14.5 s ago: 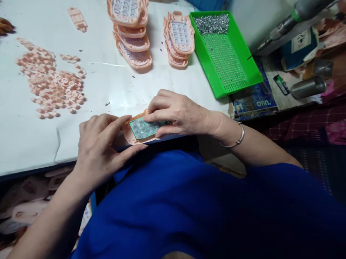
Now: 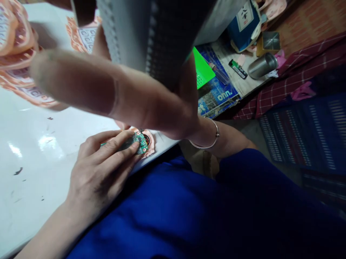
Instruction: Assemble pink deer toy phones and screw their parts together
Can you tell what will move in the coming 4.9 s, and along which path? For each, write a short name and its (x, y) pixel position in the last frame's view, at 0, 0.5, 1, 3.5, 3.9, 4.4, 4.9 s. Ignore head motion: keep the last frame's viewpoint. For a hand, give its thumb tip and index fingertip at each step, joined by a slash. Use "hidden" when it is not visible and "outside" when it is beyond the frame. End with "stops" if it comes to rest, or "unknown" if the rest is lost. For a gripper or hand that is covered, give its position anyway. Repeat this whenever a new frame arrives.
pink phone shell with green circuit board: (131, 144) (131, 148) (134, 143) (102, 169) (104, 165) (107, 161) (110, 156)
left hand: (132, 155)/(144, 148) (134, 155)/(140, 147) (133, 151)/(138, 139) (102, 148)/(101, 152) unknown

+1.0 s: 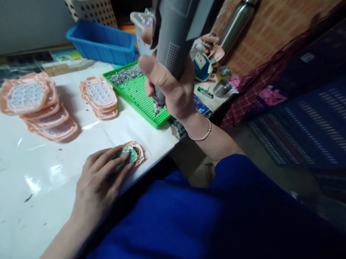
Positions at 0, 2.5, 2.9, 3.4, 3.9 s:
pink phone shell with green circuit board: (124, 156) (100, 178) (102, 175) (105, 172) (107, 168)
left hand: (126, 166)/(129, 155) (101, 165)/(99, 170) unknown

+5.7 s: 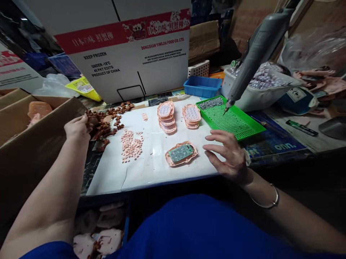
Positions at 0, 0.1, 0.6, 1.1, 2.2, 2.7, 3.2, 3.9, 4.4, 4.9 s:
brown toy antlers: hidden hidden hidden hidden (174, 129) (185, 141) (189, 141) (196, 136) (196, 143) (198, 151)
brown toy antlers: hidden hidden hidden hidden (156, 134) (162, 141) (161, 133) stops
right hand: (207, 150)/(203, 149) (205, 152)/(200, 151) (200, 153)/(195, 153) (196, 153)/(192, 153) (179, 129)/(177, 129) (193, 147)/(189, 147) (191, 137)/(191, 138) (194, 145)/(196, 147) (194, 149)/(197, 150) (194, 145)/(194, 139)

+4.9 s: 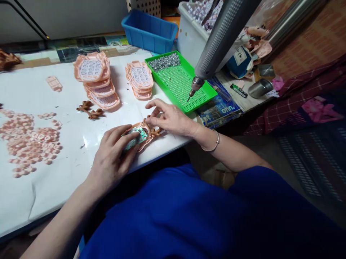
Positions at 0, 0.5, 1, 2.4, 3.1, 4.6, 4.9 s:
pink phone shell with green circuit board: (135, 138) (136, 140) (137, 138) hidden hidden (156, 150) (153, 150)
brown toy antlers: (152, 127) (151, 129) (152, 127) hidden hidden (136, 123) (134, 129)
pink phone cover: (91, 68) (91, 68) (91, 68) (89, 67) (54, 49) (157, 139) (156, 141)
left hand: (137, 146)/(141, 135) (137, 147)/(142, 137) (144, 151)/(136, 131) (66, 94)/(54, 86) (55, 89)/(52, 85) (143, 139)/(145, 130) (144, 144)/(141, 132)
right hand: (146, 120)/(146, 113) (144, 124)/(143, 122) (145, 122)/(151, 112) (66, 57)/(78, 45) (56, 69)/(54, 42) (149, 129)/(156, 127) (146, 134)/(153, 132)

